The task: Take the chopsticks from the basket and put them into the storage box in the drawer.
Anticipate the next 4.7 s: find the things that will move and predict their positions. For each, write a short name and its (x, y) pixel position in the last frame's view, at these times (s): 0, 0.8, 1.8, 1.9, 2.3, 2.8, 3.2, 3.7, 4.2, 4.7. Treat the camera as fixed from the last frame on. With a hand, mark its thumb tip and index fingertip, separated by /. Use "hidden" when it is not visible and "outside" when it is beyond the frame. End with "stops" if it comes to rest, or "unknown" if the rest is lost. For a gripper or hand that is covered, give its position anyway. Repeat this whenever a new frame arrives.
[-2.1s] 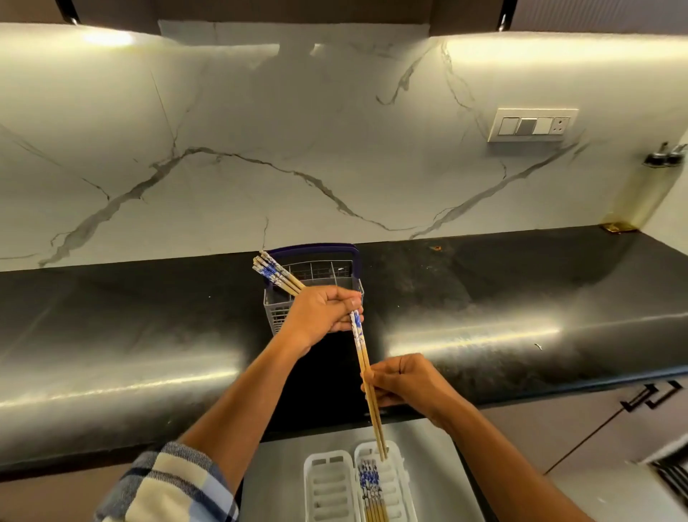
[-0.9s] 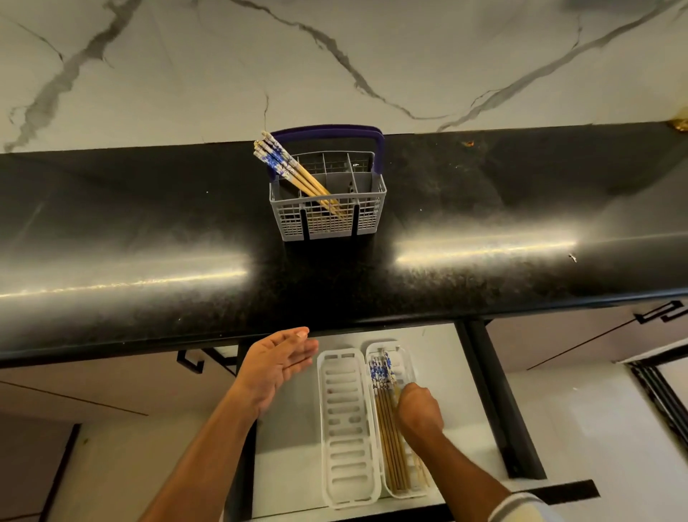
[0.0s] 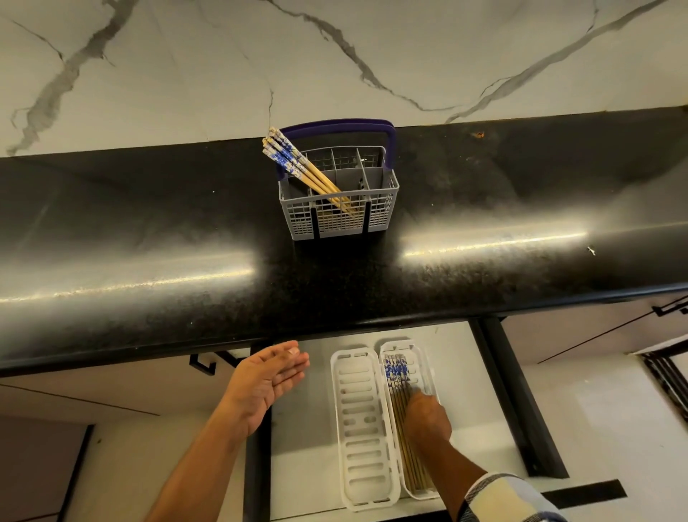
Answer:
pair of wooden chopsticks with blue-white tops: hidden hidden hidden hidden hidden hidden hidden hidden (299, 173) (307, 82)
left hand: (292, 354)/(297, 345) (293, 357)/(297, 347) (296, 360)/(300, 352) (296, 359)/(300, 350) (303, 327)/(310, 319) (272, 174)/(278, 169) (264, 160)/(251, 150) (269, 149)/(263, 140) (251, 130)/(247, 124) outside
right hand: (413, 394)/(412, 397) (407, 405)/(408, 403) (406, 408)/(409, 407) (407, 408)/(410, 407) (392, 361)/(394, 367) (353, 198)/(350, 189) (311, 174)/(308, 166) (354, 169)/(349, 164) (365, 173)/(361, 172) (343, 151)/(344, 133)

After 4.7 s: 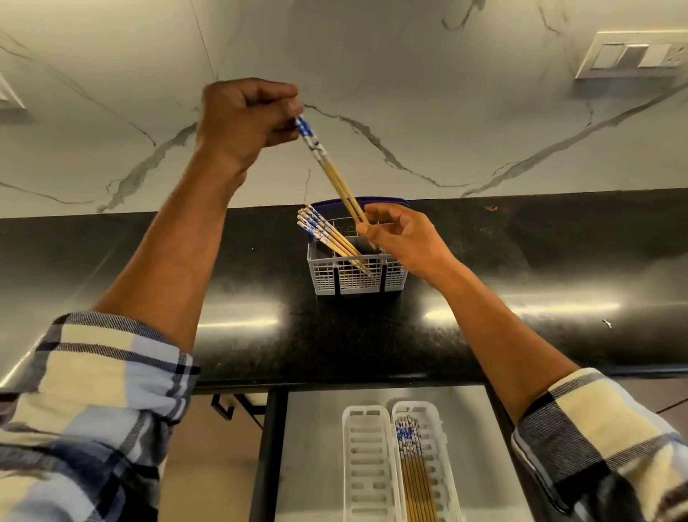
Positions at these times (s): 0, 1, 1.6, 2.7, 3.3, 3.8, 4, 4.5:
pair of wooden chopsticks with blue-white tops: (334, 178) (397, 262) (395, 361) (362, 493) (353, 497) stops
left hand: (298, 105)/(297, 93) (368, 164)/(373, 153) (393, 347)/(396, 336) (348, 454)/(347, 455) (347, 490)/(343, 479) stops
right hand: (360, 226)/(362, 212) (397, 282)/(383, 286) (398, 388)/(388, 393) (365, 506)/(359, 517) (359, 506)/(362, 510) (362, 510)/(365, 506) (363, 510)/(362, 508) (361, 503)/(360, 501)

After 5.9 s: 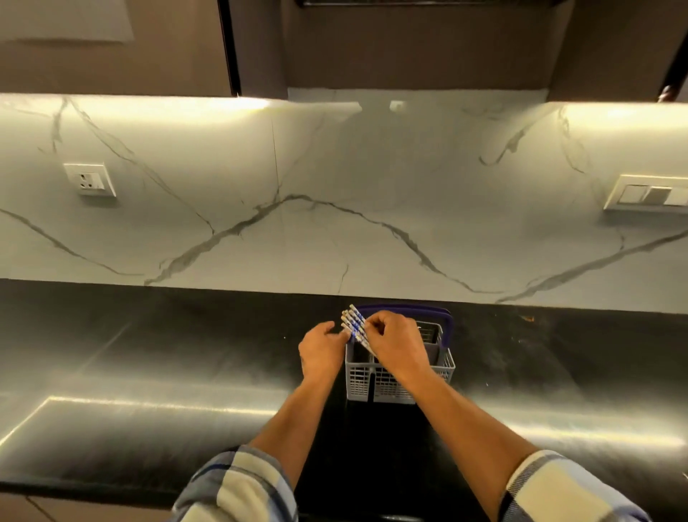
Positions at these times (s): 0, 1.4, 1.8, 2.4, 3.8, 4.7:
pair of wooden chopsticks with blue-white tops: hidden (376, 345) (352, 275) (389, 440) outside outside
left hand: (345, 328)/(334, 318) (337, 307)/(335, 300) (308, 222)/(311, 214) (369, 353)/(370, 345) outside outside
right hand: (365, 327)/(363, 326) (399, 340)/(395, 341) (368, 293)/(362, 282) (386, 433)/(379, 437) outside outside

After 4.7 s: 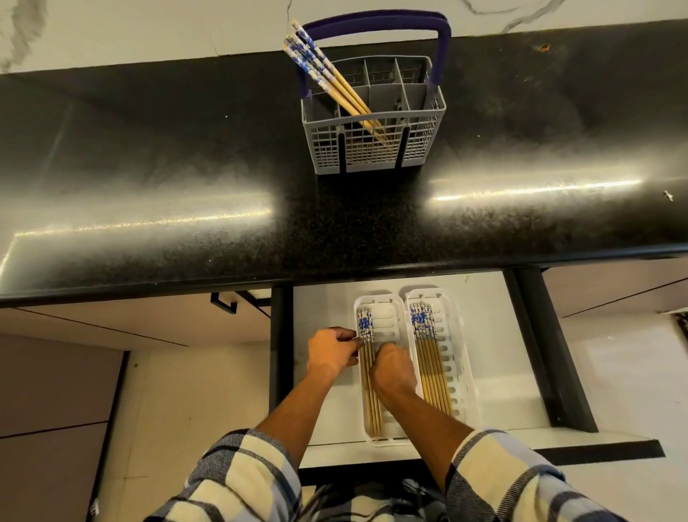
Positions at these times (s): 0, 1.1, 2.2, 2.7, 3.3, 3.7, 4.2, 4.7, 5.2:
pair of wooden chopsticks with blue-white tops: hidden hidden (341, 90) outside (379, 86) (392, 246) (385, 332) (386, 361) (382, 371)
left hand: (360, 345)/(354, 337) outside (289, 50)/(282, 41) outside outside (393, 196)/(396, 189) (382, 293)/(386, 286) (384, 323)/(385, 318) (361, 342)/(349, 333)
right hand: (382, 357)/(383, 356) (390, 18)/outside (378, 53)/(379, 39) outside (369, 66)/(357, 75) (388, 240)/(378, 244) (383, 327)/(375, 326) (382, 357)/(379, 355) (388, 345)/(393, 343)

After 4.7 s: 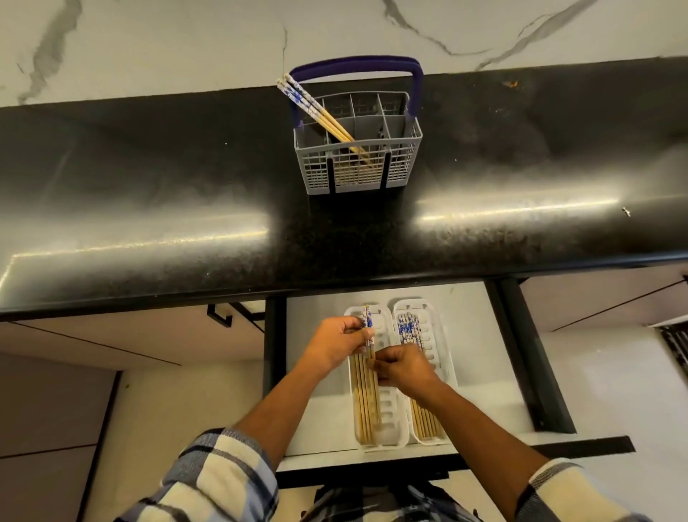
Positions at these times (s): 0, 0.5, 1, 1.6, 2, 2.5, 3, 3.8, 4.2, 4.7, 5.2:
pair of wooden chopsticks with blue-white tops: hidden hidden hidden hidden hidden hidden hidden (325, 125) (319, 113) outside outside
left hand: (371, 332)/(372, 327) (350, 351)/(339, 344) (351, 356)/(343, 350) (352, 357)/(343, 349) (349, 353)/(343, 347) (320, 219)/(302, 191) (277, 86)/(258, 71) (296, 96)/(289, 101) (282, 80)/(283, 83) outside outside
right hand: (370, 365)/(367, 363) (376, 354)/(381, 352) (375, 355)/(375, 356) (374, 357)/(378, 355) (373, 354)/(373, 353) (352, 228)/(360, 203) (344, 87)/(348, 55) (327, 106)/(320, 105) (326, 105)/(321, 103) outside outside

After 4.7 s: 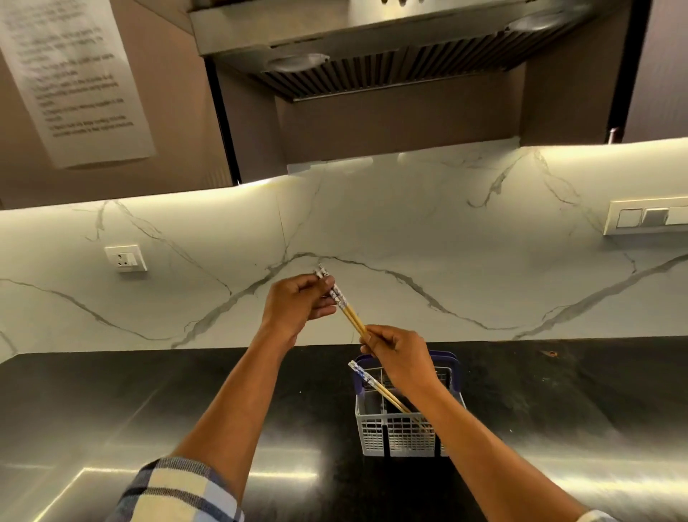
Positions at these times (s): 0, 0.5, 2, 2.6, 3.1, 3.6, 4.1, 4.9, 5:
pair of wooden chopsticks with blue-white tops: (358, 324) (372, 328) outside outside outside outside outside hidden hidden
left hand: (330, 282)/(333, 284) (355, 266)/(359, 263) outside outside outside outside outside outside (397, 513)/(382, 478)
right hand: (367, 336)/(360, 332) (377, 342)/(370, 341) outside outside outside outside outside outside outside

